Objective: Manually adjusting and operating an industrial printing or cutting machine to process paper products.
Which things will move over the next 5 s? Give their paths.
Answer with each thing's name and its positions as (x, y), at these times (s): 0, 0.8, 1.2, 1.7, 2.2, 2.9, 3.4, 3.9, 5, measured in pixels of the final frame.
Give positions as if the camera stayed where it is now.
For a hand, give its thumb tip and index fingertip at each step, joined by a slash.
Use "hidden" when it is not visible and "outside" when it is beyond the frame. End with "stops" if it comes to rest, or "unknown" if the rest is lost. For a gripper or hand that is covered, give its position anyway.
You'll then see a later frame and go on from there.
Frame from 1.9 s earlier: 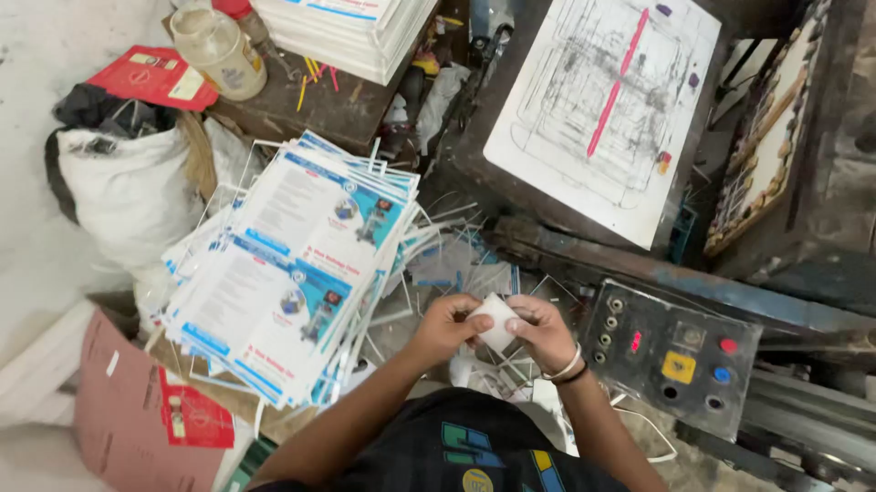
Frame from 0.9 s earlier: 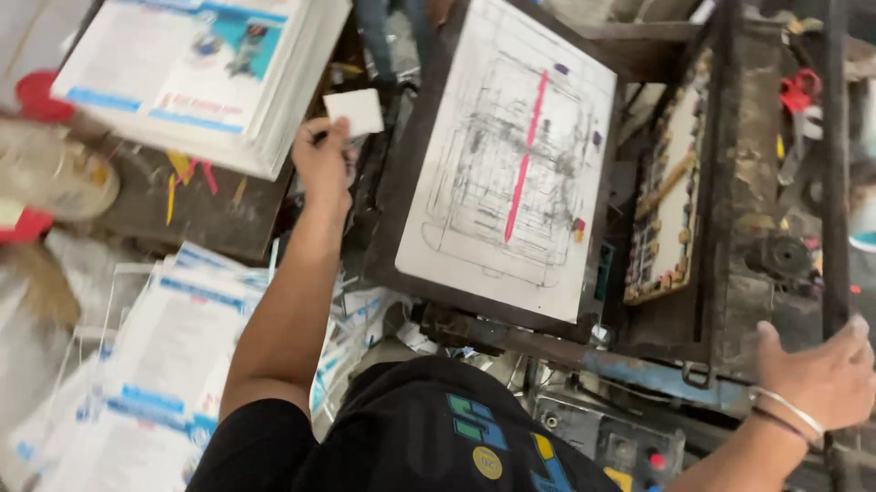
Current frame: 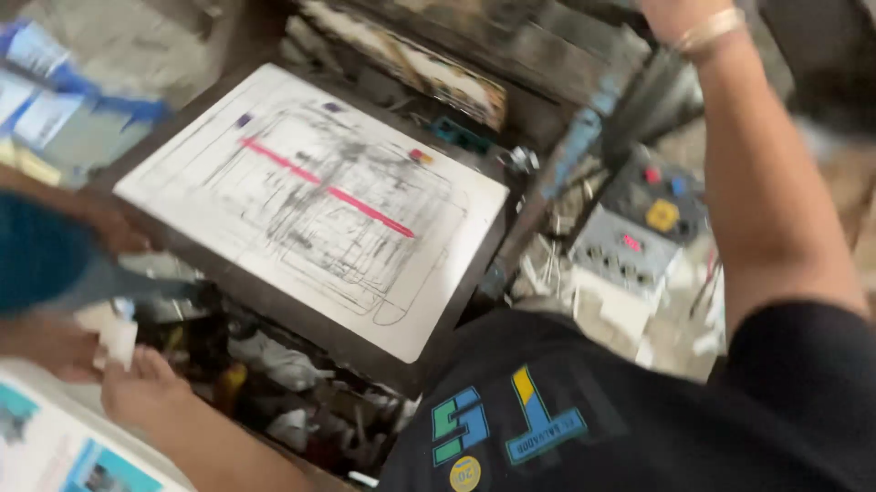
small white square pad: (119, 340) (59, 154) stops
thin white paper strip: hidden hidden (325, 377) hidden hidden hidden hidden hidden (442, 279)
left hand: (101, 367)/(112, 357) (357, 384)/(357, 396) (329, 386)/(328, 388) (373, 357)/(345, 374) (388, 349)/(352, 363) (382, 351)/(347, 365) (375, 350)/(341, 365) (364, 349)/(330, 359) (446, 287)/(443, 276)

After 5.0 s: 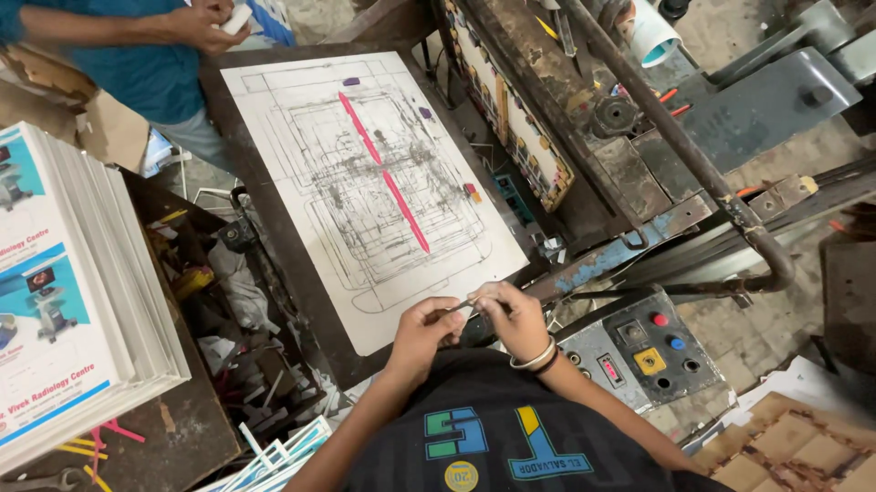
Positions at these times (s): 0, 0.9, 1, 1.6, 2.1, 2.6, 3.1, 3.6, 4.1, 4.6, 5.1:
left hand: (459, 316)/(459, 304) (454, 308)/(453, 295) (455, 308)/(451, 290) (462, 313)/(459, 303) (451, 309)/(458, 302) (455, 313)/(458, 304) (464, 317)/(462, 303) (453, 313)/(458, 306) (461, 314)/(463, 304) (434, 320)/(432, 306) (442, 320)/(435, 300)
right hand: (480, 300)/(477, 294) (468, 310)/(458, 299) (468, 307)/(460, 300) (471, 308)/(467, 299) (483, 307)/(479, 303) (471, 310)/(469, 306) (470, 307)/(469, 295) (481, 299)/(472, 300) (479, 314)/(474, 308) (458, 302)/(455, 298) (466, 288)/(458, 282)

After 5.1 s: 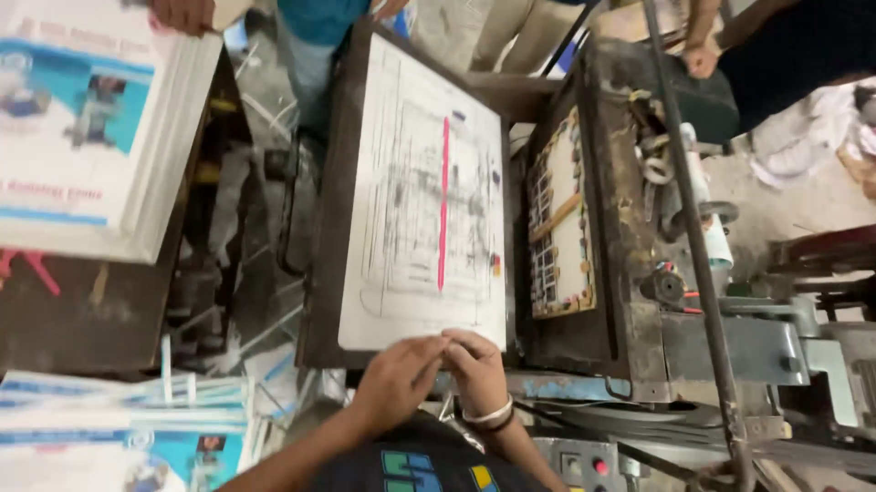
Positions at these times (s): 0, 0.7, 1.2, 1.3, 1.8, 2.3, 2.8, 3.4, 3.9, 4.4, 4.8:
thin white paper strip: hidden (454, 411) (483, 449) (486, 454) (491, 461) (495, 461) (482, 452) (473, 443) (482, 442) (484, 441) (473, 432)
left hand: (437, 369)/(442, 347) (461, 427)/(459, 408) (484, 460)/(485, 448) (488, 469)/(492, 456) (495, 476)/(497, 464) (507, 480)/(517, 476) (484, 468)/(485, 461) (482, 462)/(483, 453) (490, 466)/(489, 456) (485, 456)/(488, 446) (472, 441)/(468, 433)
right hand: (451, 349)/(445, 339) (458, 411)/(453, 404) (481, 448)/(480, 439) (481, 451)/(481, 442) (487, 461)/(488, 454) (480, 443)/(483, 439) (477, 448)/(474, 442) (474, 443)/(483, 430) (476, 430)/(477, 423) (486, 437)/(480, 437) (479, 434)/(485, 427)

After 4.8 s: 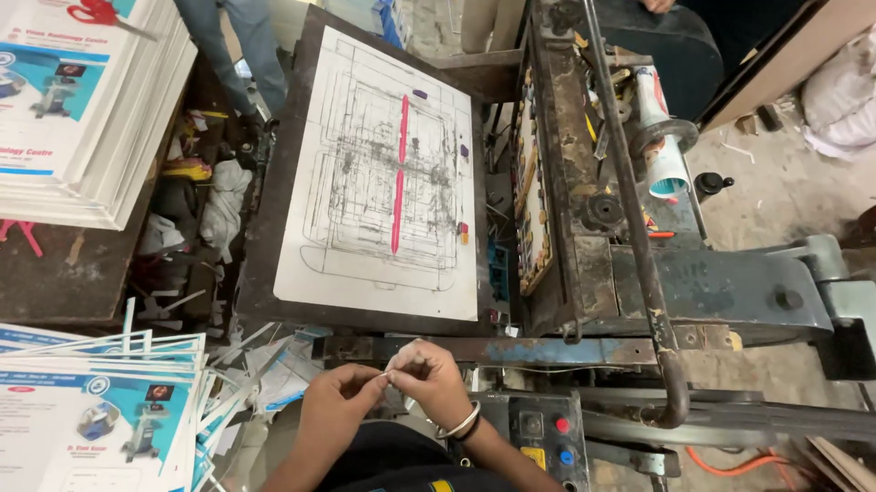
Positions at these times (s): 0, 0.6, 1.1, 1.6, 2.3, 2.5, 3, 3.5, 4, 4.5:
thin white paper strip: (386, 374) (377, 370) (386, 352) (387, 363) (400, 385) (446, 363) (391, 410) (397, 397) (399, 397) (386, 390)
left hand: (383, 382)/(384, 377) (371, 381)/(370, 373) (369, 368)/(370, 360) (373, 377)/(369, 374) (389, 390)/(385, 385) (394, 402)/(388, 366) (388, 400)/(389, 387) (388, 403)/(389, 396) (390, 410)/(391, 403) (378, 403)/(376, 388)
right hand: (393, 377)/(399, 369) (382, 370)/(384, 362) (401, 350)/(403, 345) (401, 358)/(405, 347) (409, 368)/(427, 359) (446, 358)/(476, 348) (404, 402)/(411, 394) (407, 398)/(412, 385) (407, 391)/(403, 374) (388, 394)/(405, 381)

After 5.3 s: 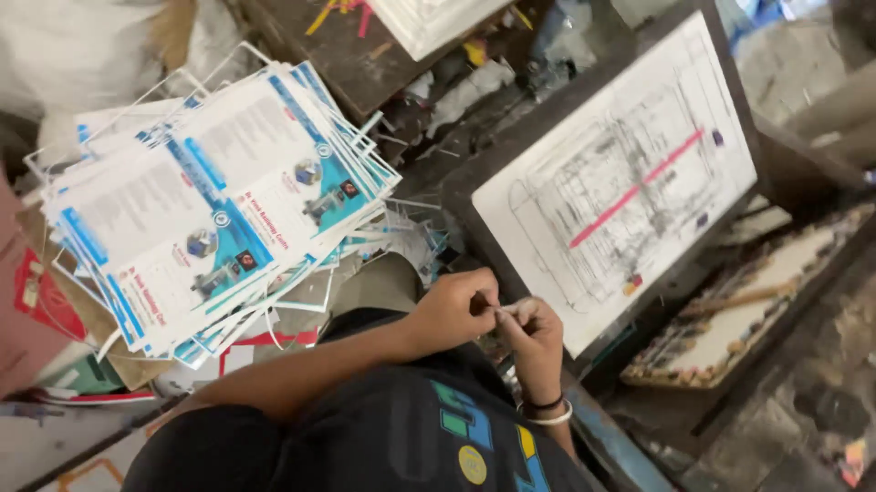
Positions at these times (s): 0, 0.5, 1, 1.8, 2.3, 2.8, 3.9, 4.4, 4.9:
thin white paper strip: (501, 310) (507, 320) (497, 320) (489, 349) (483, 370) hidden hidden hidden hidden
left hand: (492, 311)/(486, 302) (497, 321)/(494, 312) (492, 318)/(502, 303) (493, 323)/(488, 309) (505, 366)/(492, 365) (501, 367)/(491, 364) (498, 365)/(503, 347) (498, 379)/(506, 365) (497, 370)/(493, 362)
right hand: (502, 314)/(517, 324) (508, 326)/(526, 336) (502, 324)/(513, 326) (470, 376)/(507, 291) (509, 416)/(522, 321) (508, 413)/(521, 320) (424, 398)/(503, 327) (432, 387)/(496, 331) (483, 438)/(523, 334)

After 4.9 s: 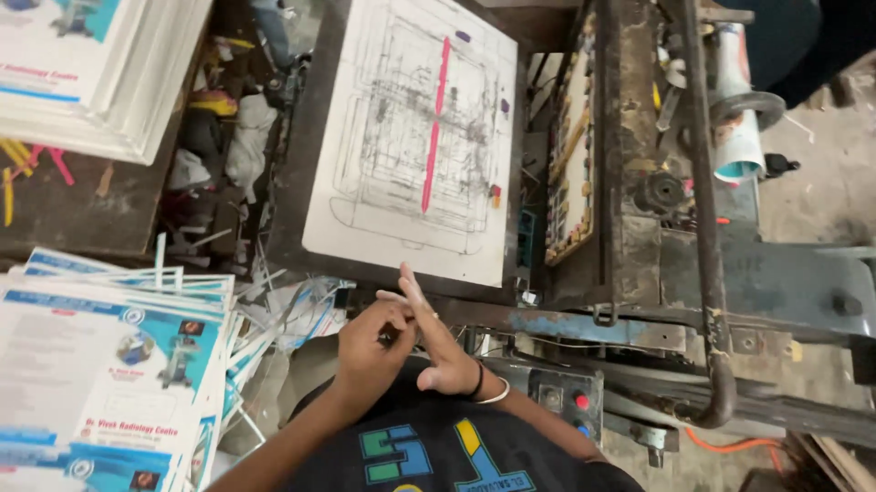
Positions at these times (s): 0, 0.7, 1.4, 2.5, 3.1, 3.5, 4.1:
thin white paper strip: hidden hidden (417, 306) (433, 328) (437, 328) (444, 332) (451, 311)
left hand: (410, 322)/(400, 320) (404, 312)/(385, 325) (408, 313)/(389, 319) (428, 330)/(420, 323) (418, 338)/(430, 320) (430, 329)/(431, 324) (445, 320)/(443, 311)
right hand: (420, 385)/(401, 280) (418, 370)/(407, 282) (432, 317)/(428, 290) (438, 331)/(442, 322) (484, 339)/(482, 308) (476, 325)/(474, 308) (461, 316)/(459, 308)

